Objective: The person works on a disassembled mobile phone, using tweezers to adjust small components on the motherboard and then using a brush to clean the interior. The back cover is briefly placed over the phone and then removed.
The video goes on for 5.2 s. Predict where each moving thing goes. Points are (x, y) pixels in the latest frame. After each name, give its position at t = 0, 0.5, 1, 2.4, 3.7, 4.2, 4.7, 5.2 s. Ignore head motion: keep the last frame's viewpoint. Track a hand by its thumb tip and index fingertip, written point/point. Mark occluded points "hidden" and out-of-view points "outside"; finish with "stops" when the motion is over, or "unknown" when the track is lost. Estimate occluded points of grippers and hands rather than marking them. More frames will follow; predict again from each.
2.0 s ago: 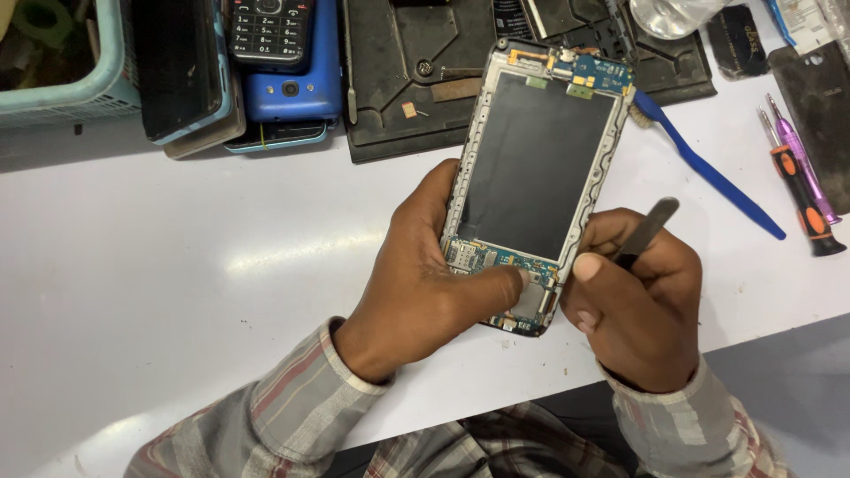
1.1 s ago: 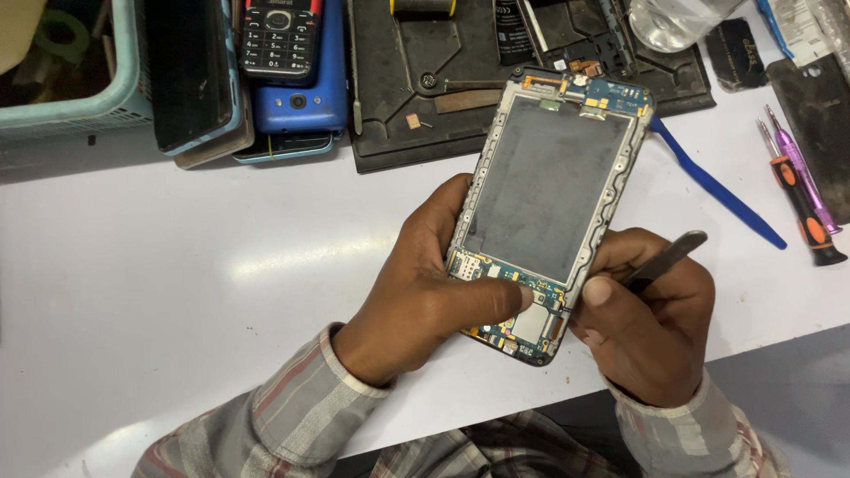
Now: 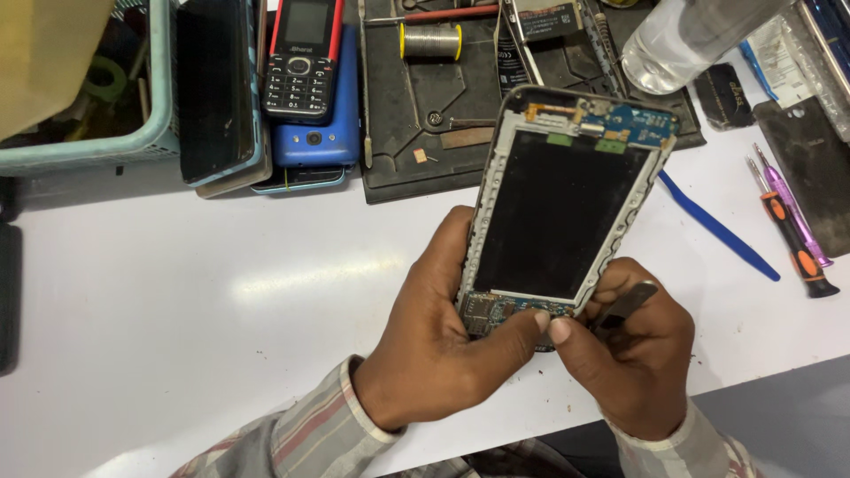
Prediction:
disassembled smartphone with exposed motherboard: (560, 219) (566, 224) (547, 212) (570, 201) (581, 200) (572, 205) (574, 208) (521, 230)
metal tweezers: (622, 308) (617, 317) (635, 284) (662, 277) (672, 287) (665, 282) (669, 280) (635, 286)
left hand: (542, 318)/(533, 248) (540, 320)/(532, 253) (501, 282)/(519, 213) (513, 330)/(519, 197) (543, 325)/(538, 196) (543, 326)/(539, 202) (532, 311)/(536, 202) (479, 209)/(494, 194)
right hand: (561, 321)/(569, 306) (557, 323)/(558, 314) (586, 296)/(576, 292) (609, 291)/(600, 283) (619, 292)/(612, 285) (619, 293)/(609, 286) (622, 293)/(611, 289) (594, 309)/(575, 296)

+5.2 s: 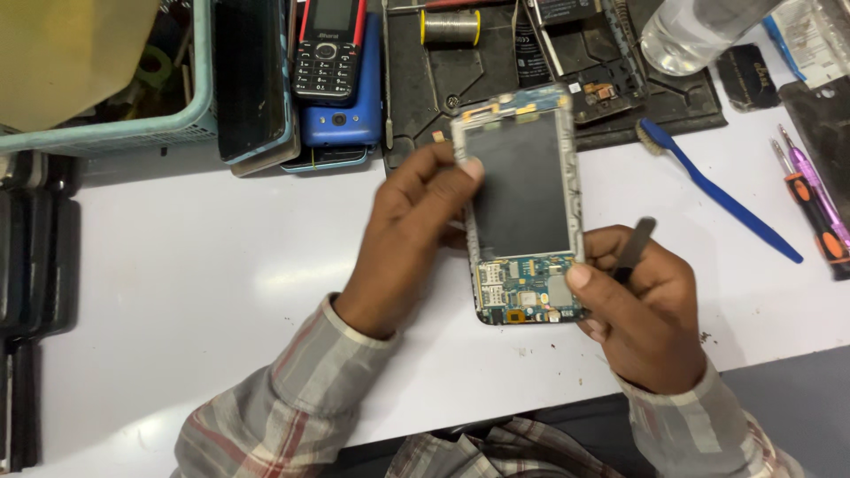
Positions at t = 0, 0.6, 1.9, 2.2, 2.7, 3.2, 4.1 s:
disassembled smartphone with exposed motherboard: (521, 206) (402, 274) (470, 265) (471, 269) (456, 276) stops
metal tweezers: (630, 258) (631, 224) (586, 191) (576, 196) stops
left hand: (468, 171)/(486, 162) (352, 309)/(341, 228) (440, 339)/(393, 228) (450, 343)/(395, 223) (465, 213)/(434, 177) (403, 189)/(395, 156) (409, 205)/(410, 168)
right hand: (581, 272)/(565, 262) (617, 247)/(621, 215) (584, 202)/(575, 178) (584, 204)/(574, 180) (602, 182)/(607, 148) (622, 154)/(626, 132) (612, 103)/(604, 82)

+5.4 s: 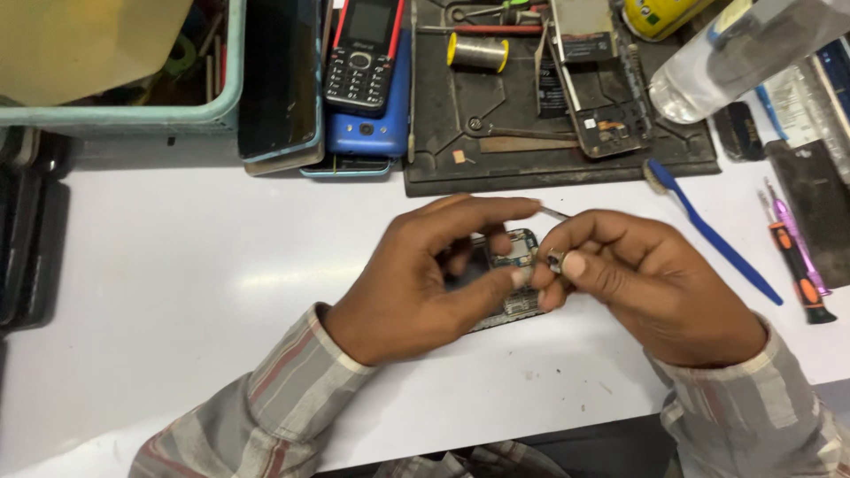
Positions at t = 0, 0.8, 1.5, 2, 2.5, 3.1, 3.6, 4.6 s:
small camera module: (555, 262) (532, 277) (536, 283) (514, 243) (527, 254) (532, 271) (529, 268) (530, 262)
left hand: (514, 283)/(535, 208) (516, 287)/(530, 262) (519, 282)/(522, 284) (503, 249)/(500, 246) (516, 269)/(519, 262) (519, 271)/(521, 267) (519, 277)/(526, 268) (517, 274)/(518, 273)
right hand: (573, 260)/(545, 262) (566, 277)/(532, 266) (542, 299)/(539, 255) (602, 235)/(589, 216) (556, 264)/(543, 246) (542, 278)/(540, 250) (540, 273)/(543, 250) (537, 272)/(546, 252)

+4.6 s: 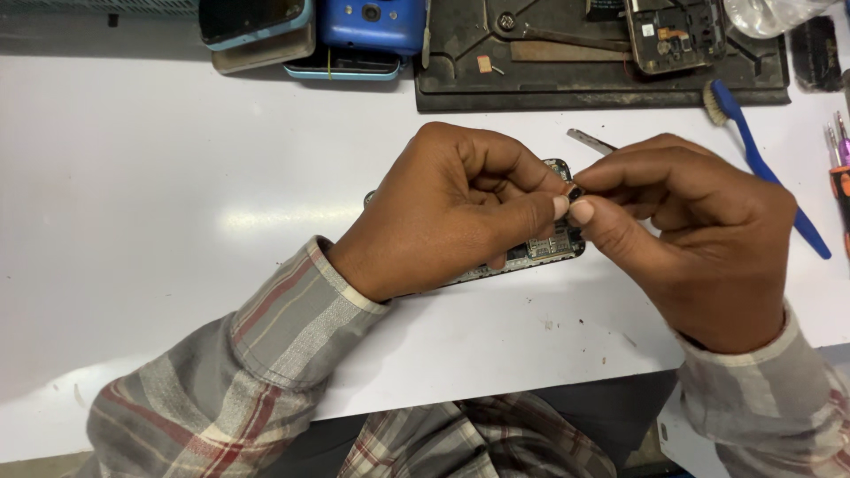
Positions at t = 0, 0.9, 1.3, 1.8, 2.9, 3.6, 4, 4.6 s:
disassembled smartphone with exposed motherboard: (502, 246) (502, 246) (502, 246) (530, 205) (518, 212) (515, 217) stops
left hand: (557, 208)/(555, 208) (518, 192)/(526, 134) (524, 200)/(535, 150) (539, 231)/(557, 198) (533, 230)/(546, 174) (531, 225)/(544, 178) (531, 233)/(545, 176) (538, 251)/(551, 177)
right hand: (579, 207)/(591, 182) (584, 226)/(576, 198) (582, 223)/(572, 197) (583, 225)/(576, 200) (618, 220)/(588, 197) (622, 238)/(586, 217) (616, 238)/(578, 218) (611, 250)/(577, 225)

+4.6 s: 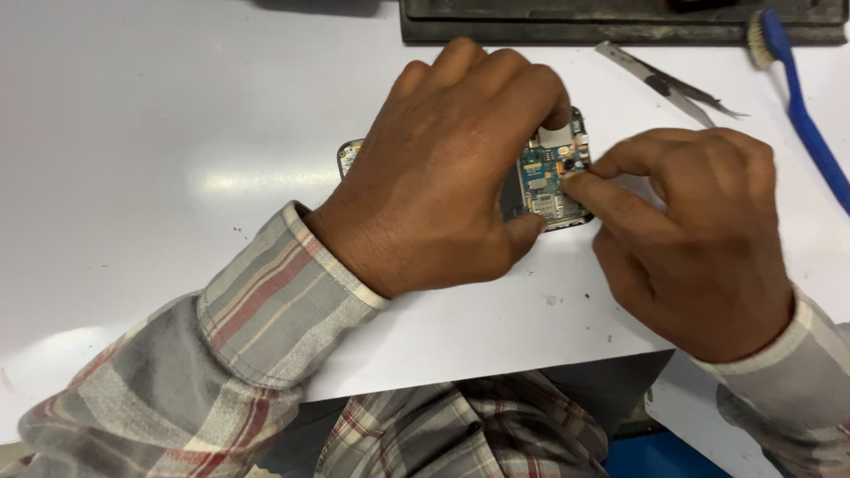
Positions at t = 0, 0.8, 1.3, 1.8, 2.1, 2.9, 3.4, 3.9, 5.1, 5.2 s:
disassembled smartphone with exposed motherboard: (505, 183) (510, 188) (509, 185) (511, 187) (511, 185) (477, 196) stops
left hand: (528, 222)/(548, 128) (529, 237)/(551, 128) (529, 233)/(550, 127) (528, 232)/(547, 131) (528, 236)/(551, 123) (470, 114)/(478, 50) (469, 93)/(477, 37) (451, 125)/(493, 70) (414, 77)/(459, 31) (416, 78)/(462, 33)
right hand: (614, 221)/(576, 191) (598, 188)/(588, 155) (602, 194)/(582, 166) (631, 205)/(582, 172) (628, 202)/(579, 176) (620, 214)/(583, 193) (616, 223)/(580, 195) (613, 246)/(581, 235) (624, 244)/(594, 210) (633, 242)/(610, 203)

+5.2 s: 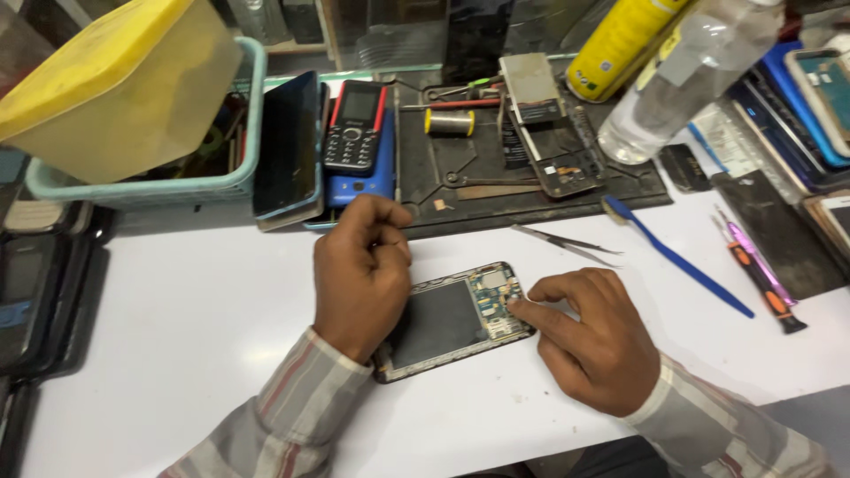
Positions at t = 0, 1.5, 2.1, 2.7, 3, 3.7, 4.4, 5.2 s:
disassembled smartphone with exposed motherboard: (446, 323) (446, 323) (446, 323) (446, 323) (446, 323) (446, 323) (446, 323) (465, 324)
black phone back housing with peeled label: (552, 135) (594, 111) (573, 123) (579, 118) (578, 119) (586, 111) (492, 254) (484, 278)
left hand: (383, 247)/(403, 223) (391, 244)/(411, 222) (392, 244)/(412, 220) (390, 244)/(411, 220) (394, 244)/(415, 220) (432, 274)/(453, 256) (487, 316)/(466, 186) (458, 332)/(457, 223)
right hand: (550, 333)/(516, 305) (669, 126)/(663, 137) (666, 130)/(653, 139) (671, 130)/(656, 135) (672, 130)/(655, 139) (679, 127)/(664, 141) (577, 209)/(561, 223) (553, 239)/(539, 225)

